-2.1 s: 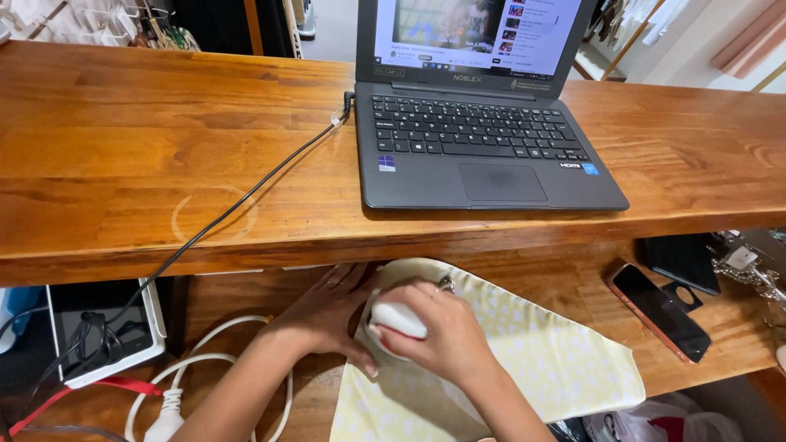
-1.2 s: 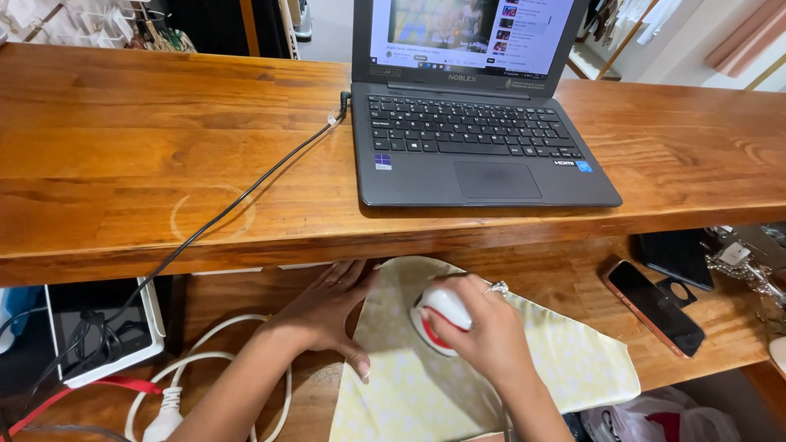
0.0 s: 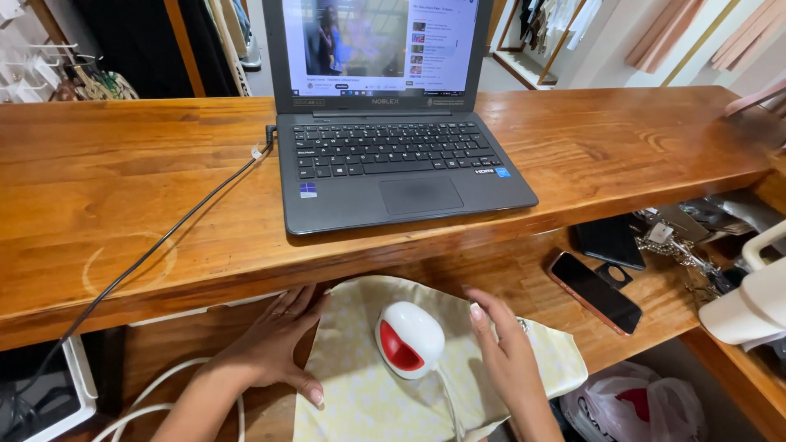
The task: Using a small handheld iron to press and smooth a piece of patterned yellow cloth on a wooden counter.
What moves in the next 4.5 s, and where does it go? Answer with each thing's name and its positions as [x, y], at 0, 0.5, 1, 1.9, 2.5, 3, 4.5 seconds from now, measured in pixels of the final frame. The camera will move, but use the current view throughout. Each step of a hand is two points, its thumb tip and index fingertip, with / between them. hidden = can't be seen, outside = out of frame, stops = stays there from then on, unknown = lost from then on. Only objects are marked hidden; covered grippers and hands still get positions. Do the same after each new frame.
small white and red iron: [410, 339] [410, 339] [410, 339] [410, 339] [410, 339] [410, 339] [483, 338]
patterned yellow cloth: [430, 366] [430, 366] [456, 355] [470, 355] [468, 342] [510, 347] [662, 345]
left hand: [323, 405]/[327, 295] [321, 404]/[329, 294] [309, 392]/[320, 295] [335, 291]/[329, 292] [307, 288]/[311, 302] [353, 296]/[327, 292] [493, 334]/[484, 298]
right hand: [472, 313]/[466, 293] [466, 339]/[458, 309] [565, 327]/[574, 332] [567, 300]/[571, 318] [541, 256]/[545, 262] [493, 331]/[488, 304] [525, 323]/[513, 305]

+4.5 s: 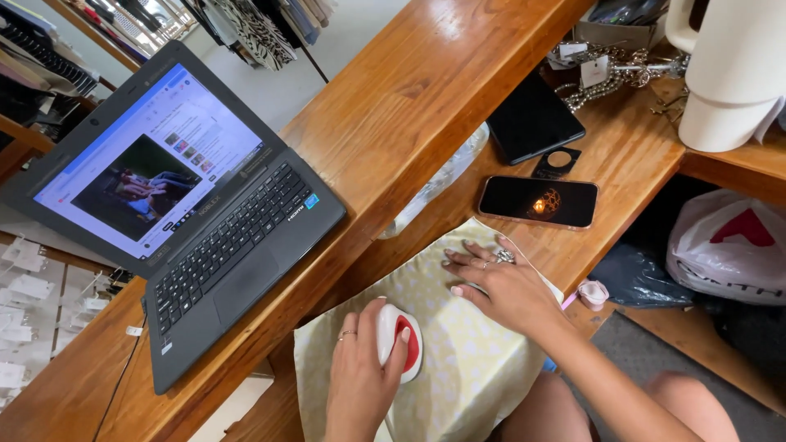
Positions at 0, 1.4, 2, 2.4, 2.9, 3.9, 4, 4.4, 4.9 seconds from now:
small white and red iron: [398, 343] [437, 351] [447, 345] [467, 363] [466, 344] [441, 363] [425, 357] [378, 344] [359, 393]
left hand: [403, 335]/[386, 302] [445, 341]/[433, 307] [458, 336]/[450, 305] [484, 365]/[480, 331] [482, 344]/[476, 312] [453, 354]/[444, 325] [434, 345]/[425, 320] [382, 328]/[371, 305] [364, 379]/[352, 352]

